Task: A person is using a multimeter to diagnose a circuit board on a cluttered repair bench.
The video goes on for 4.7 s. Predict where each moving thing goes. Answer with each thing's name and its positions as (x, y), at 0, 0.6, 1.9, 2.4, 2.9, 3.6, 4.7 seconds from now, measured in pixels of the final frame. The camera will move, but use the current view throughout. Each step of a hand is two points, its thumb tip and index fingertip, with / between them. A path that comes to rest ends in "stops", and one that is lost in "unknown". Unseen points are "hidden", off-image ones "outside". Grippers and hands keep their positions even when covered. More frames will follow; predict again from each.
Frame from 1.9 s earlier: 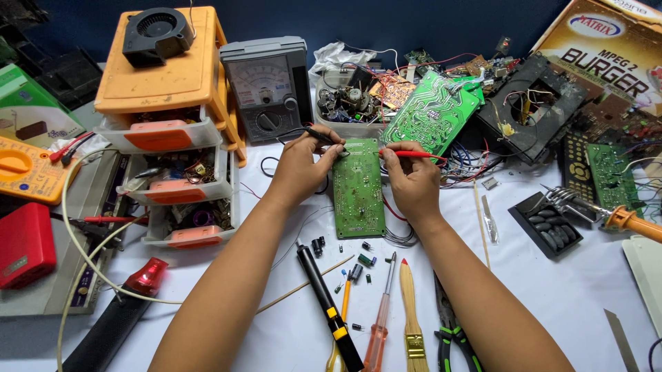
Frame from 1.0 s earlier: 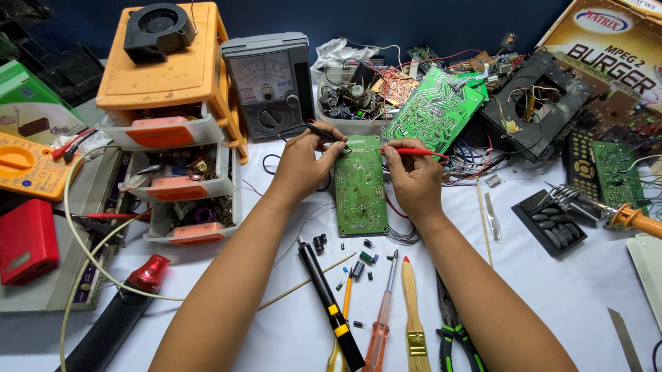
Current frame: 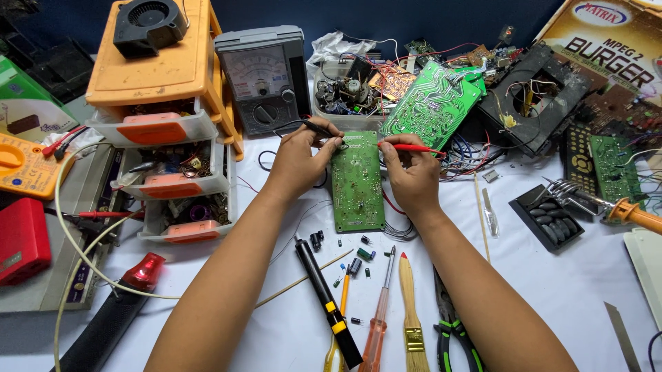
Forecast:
right hand: (387, 144)/(387, 142) (380, 146)/(381, 145) (380, 147)/(380, 146) (380, 146)/(380, 146) (379, 147)/(379, 146) (375, 148)/(374, 146) (375, 147)/(374, 146)

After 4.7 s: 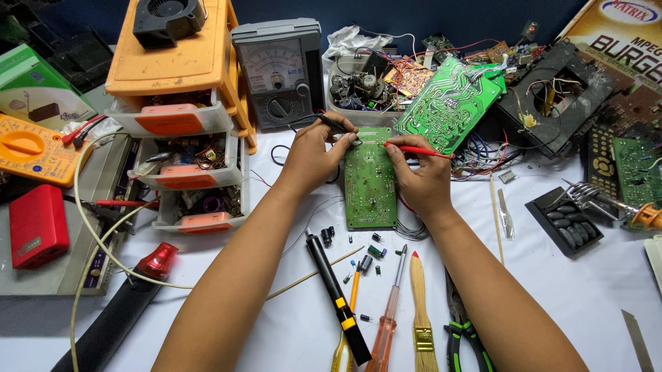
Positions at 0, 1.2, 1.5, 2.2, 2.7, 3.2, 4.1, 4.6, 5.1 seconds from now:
red multimeter probe: (416, 150) (414, 151) (413, 152) (412, 152) (411, 153) (413, 151) (408, 153) (405, 158) (405, 160)
right hand: (390, 143)/(389, 143) (389, 145)/(388, 145) (387, 147)/(387, 146) (385, 146)/(384, 145) (385, 147)/(385, 145) (387, 145)/(387, 144) (383, 154)/(383, 145) (379, 158)/(380, 151) (379, 157)/(377, 153)

